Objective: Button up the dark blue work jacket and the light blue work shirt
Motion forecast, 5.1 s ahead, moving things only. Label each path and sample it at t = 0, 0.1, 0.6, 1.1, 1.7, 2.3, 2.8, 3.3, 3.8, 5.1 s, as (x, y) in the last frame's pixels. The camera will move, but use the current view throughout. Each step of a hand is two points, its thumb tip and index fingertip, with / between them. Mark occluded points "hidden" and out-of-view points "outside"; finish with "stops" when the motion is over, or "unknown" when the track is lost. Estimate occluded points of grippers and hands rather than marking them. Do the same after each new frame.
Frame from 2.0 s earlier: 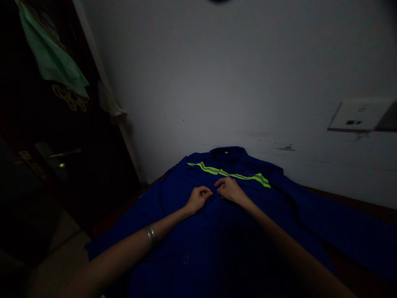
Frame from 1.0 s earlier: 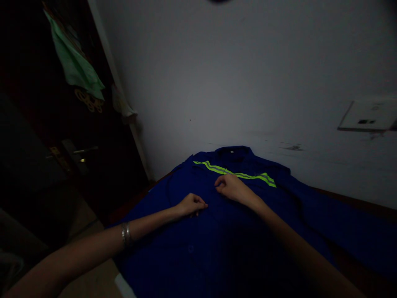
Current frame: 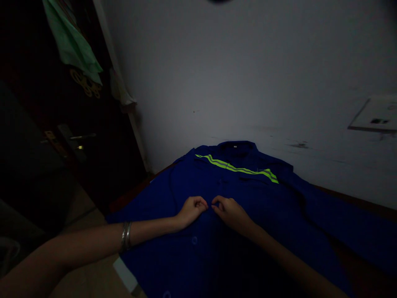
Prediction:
left hand: (206, 207)/(208, 209) (206, 207)/(208, 209) (206, 207)/(207, 208) (212, 207)/(208, 207) (210, 207)/(206, 206) (210, 203)/(209, 205) (210, 200)/(210, 201) (210, 204)/(208, 204) (212, 206)/(207, 208) (211, 208)/(209, 209)

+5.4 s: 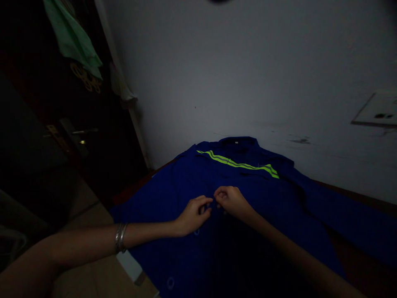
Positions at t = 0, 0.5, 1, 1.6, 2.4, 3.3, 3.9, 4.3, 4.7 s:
left hand: (211, 210)/(215, 205) (211, 218)/(222, 207) (211, 218)/(221, 212) (211, 206)/(209, 208) (213, 198)/(212, 201) (211, 199)/(212, 201) (211, 200)/(212, 203) (211, 199)/(212, 201) (211, 197)/(211, 197)
right hand: (215, 197)/(213, 198) (210, 195)/(214, 201) (214, 195)/(214, 200) (215, 193)/(217, 199) (216, 193)/(216, 199) (216, 193)/(217, 201) (216, 193)/(216, 202) (218, 193)/(219, 201) (224, 190)/(221, 188)

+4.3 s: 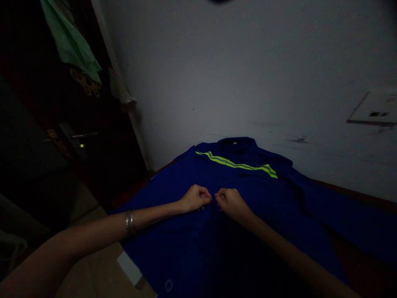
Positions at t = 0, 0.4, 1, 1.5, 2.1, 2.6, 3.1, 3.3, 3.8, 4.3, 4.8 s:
dark blue work jacket with reflective stripe: (225, 207) (224, 207) (224, 207) (224, 208) (225, 207) (225, 217) (228, 222) (228, 223) (230, 224) (231, 223) (230, 218)
left hand: (209, 201)/(211, 202) (209, 198)/(209, 199) (209, 197)/(210, 200) (208, 198)/(209, 199) (201, 195)/(201, 193) (191, 238)/(191, 237) (188, 235)/(193, 236) (188, 232)/(191, 233) (192, 223)/(190, 223) (193, 221)/(193, 221) (193, 227)/(191, 227)
right hand: (217, 194)/(218, 202) (222, 191)/(219, 189) (218, 196)/(214, 195) (221, 197)/(218, 199) (229, 196)/(224, 195) (225, 201)/(219, 200) (202, 235)/(198, 236) (200, 229)/(199, 232) (196, 228)/(194, 226) (192, 225)/(197, 224) (194, 224)/(198, 222)

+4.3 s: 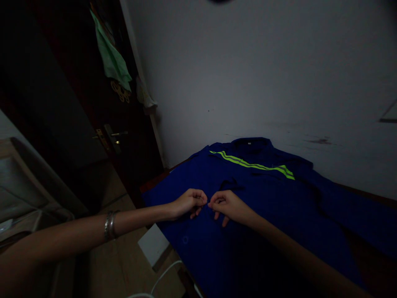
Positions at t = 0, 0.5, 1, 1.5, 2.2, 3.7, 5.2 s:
left hand: (206, 203)/(206, 204) (206, 207)/(204, 208) (212, 211)/(202, 212) (208, 210)/(201, 211) (207, 207)/(203, 209) (204, 215)/(206, 216) (205, 213)/(204, 214)
right hand: (206, 206)/(210, 207) (207, 205)/(210, 206) (208, 205)/(210, 206) (208, 203)/(210, 204) (211, 203)/(210, 206) (210, 215)/(209, 212) (212, 213)/(209, 212)

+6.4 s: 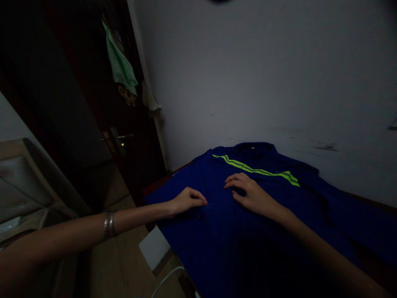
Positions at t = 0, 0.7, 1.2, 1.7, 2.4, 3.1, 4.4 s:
left hand: (207, 203)/(208, 205) (205, 201)/(205, 205) (202, 200)/(201, 202) (202, 216)/(199, 218) (206, 218)/(201, 219) (201, 214)/(196, 214) (201, 209)/(202, 210)
right hand: (235, 193)/(225, 190) (207, 208)/(206, 204) (207, 209)/(209, 204) (205, 209)/(206, 206) (202, 212)/(204, 208) (203, 212)/(204, 210) (199, 220)/(199, 204)

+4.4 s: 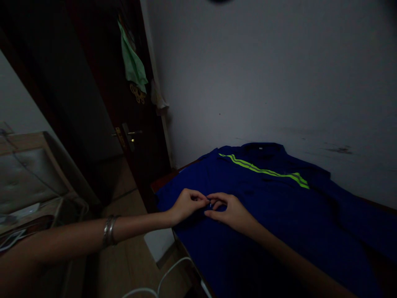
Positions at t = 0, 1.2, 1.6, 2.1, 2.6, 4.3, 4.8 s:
dark blue work jacket with reflective stripe: (250, 214) (250, 214) (250, 214) (250, 214) (247, 206) hidden (248, 188)
left hand: (208, 203)/(209, 204) (209, 204)/(209, 205) (209, 205)/(209, 207) (203, 204)/(204, 206) (216, 166)/(218, 167) unknown
right hand: (207, 213)/(206, 199) (220, 202)/(212, 190) (219, 201)/(211, 189) (226, 194)/(220, 183) (283, 215)/(270, 206) (358, 243)/(329, 230) (348, 211)/(325, 203)

